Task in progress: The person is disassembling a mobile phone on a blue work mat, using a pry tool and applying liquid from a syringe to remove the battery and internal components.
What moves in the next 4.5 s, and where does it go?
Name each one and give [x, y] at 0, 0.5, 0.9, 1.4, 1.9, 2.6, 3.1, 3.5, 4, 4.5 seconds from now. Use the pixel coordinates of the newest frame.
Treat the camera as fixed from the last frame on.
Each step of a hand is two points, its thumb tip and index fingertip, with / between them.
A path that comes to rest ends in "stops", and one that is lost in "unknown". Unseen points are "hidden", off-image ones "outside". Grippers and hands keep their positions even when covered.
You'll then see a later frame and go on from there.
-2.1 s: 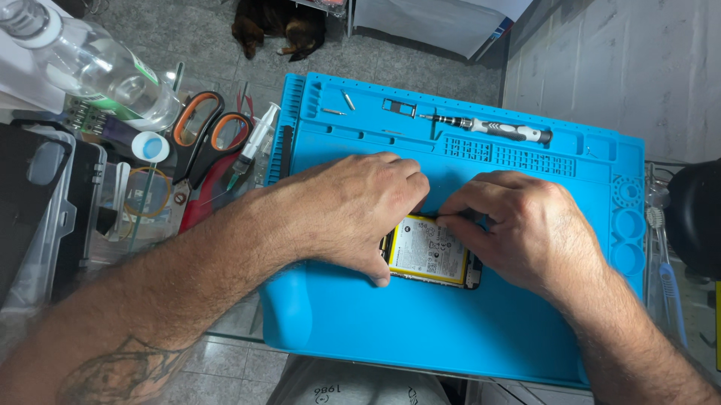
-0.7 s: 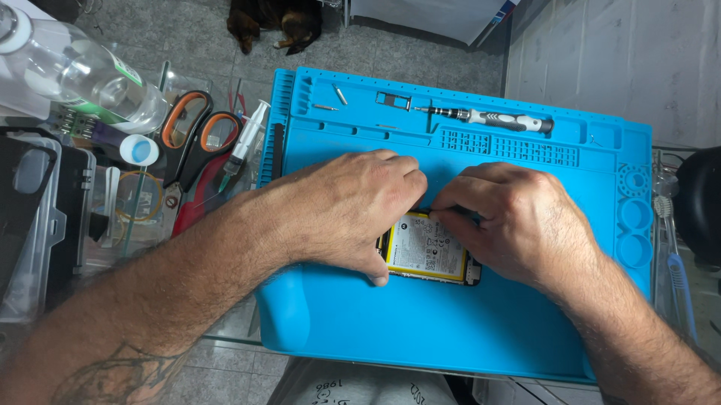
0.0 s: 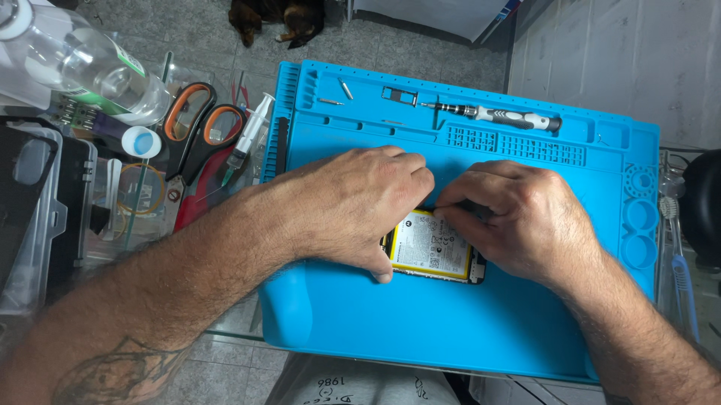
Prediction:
thin black pry tool: hidden hidden [439, 205] [457, 207] [462, 205] [525, 188] hidden hidden hidden hidden
right hand: [447, 204]/[444, 206] [444, 205]/[441, 206] [451, 201]/[441, 207] [464, 205]/[453, 198] [469, 204]/[463, 204] [548, 183]/[524, 185] [491, 215]/[488, 179] [449, 214]/[448, 207] [440, 208]/[445, 205] [447, 209]/[442, 204]

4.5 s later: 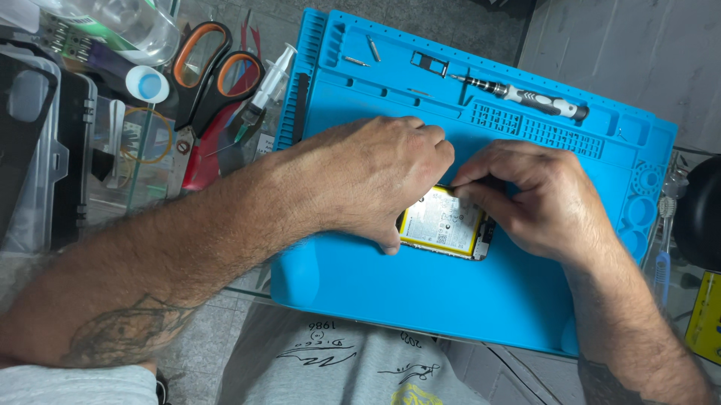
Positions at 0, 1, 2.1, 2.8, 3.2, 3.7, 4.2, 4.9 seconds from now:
right hand: [462, 187]/[458, 182] [472, 185]/[449, 177] [463, 188]/[448, 176] [470, 172]/[448, 183] stops

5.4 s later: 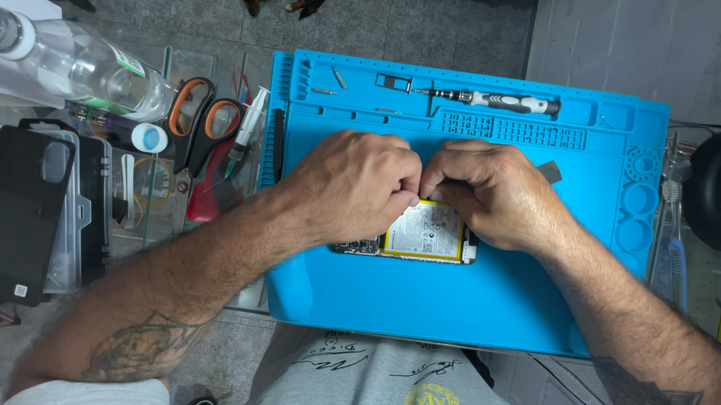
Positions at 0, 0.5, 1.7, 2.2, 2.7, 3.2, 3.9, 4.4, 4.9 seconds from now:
left hand: [405, 187]/[401, 197] [403, 243]/[404, 197] [394, 285]/[406, 193] [406, 274]/[407, 200] stops
right hand: [443, 181]/[423, 197] [438, 185]/[421, 195] [433, 197]/[425, 191] [431, 205]/[423, 191] [444, 189]/[423, 192] [451, 185]/[425, 192] [443, 188]/[422, 197] stops

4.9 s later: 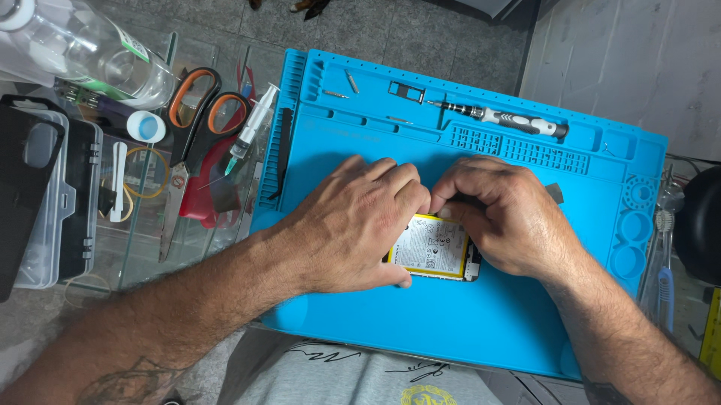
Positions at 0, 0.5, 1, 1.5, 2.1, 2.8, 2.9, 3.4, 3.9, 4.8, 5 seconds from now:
thin black pry tool: [553, 194] hidden hidden hidden hidden hidden hidden hidden hidden hidden [533, 192]
left hand: [406, 288]/[416, 211] [405, 292]/[415, 209] [410, 289]/[397, 216] [411, 293]/[394, 218] [406, 293]/[402, 222] [405, 290]/[406, 223] [405, 292]/[403, 227] [394, 284]/[402, 211] [391, 288]/[402, 208] [390, 288]/[409, 200] [385, 290]/[406, 200]
right hand: [448, 204]/[434, 211] [455, 201]/[440, 194] [448, 217]/[449, 208] [437, 215]/[435, 205] [435, 216]/[435, 205] [435, 203]/[430, 209] [436, 199]/[428, 205] [442, 209]/[433, 201] [441, 208]/[429, 203] [487, 199]/[466, 180] [554, 208]/[559, 198]

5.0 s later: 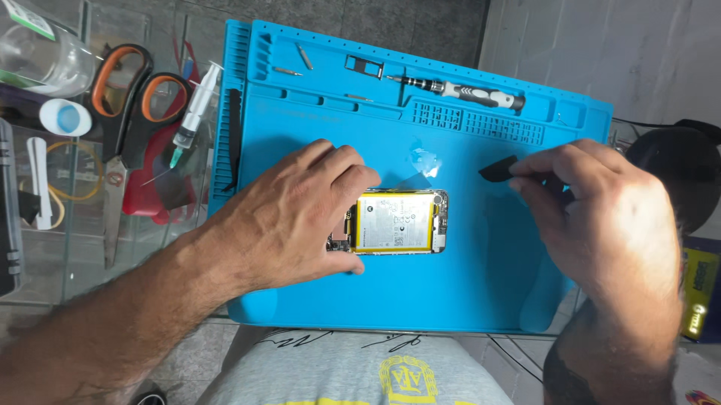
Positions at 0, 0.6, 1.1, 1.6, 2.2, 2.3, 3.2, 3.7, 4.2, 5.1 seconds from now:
thin black pry tool: [499, 170] [497, 172] [498, 172] [499, 171] [497, 173] [498, 174] [509, 179] [416, 192] [405, 193] [400, 192]
right hand: [518, 182]/[523, 173] [517, 183]/[510, 163] [515, 182]/[513, 161] [521, 177]/[526, 173] [516, 185]/[511, 160] [517, 186]/[511, 162] [514, 197]/[514, 175] [425, 198]/[420, 189] [408, 189]/[414, 190] [407, 199]/[405, 186]

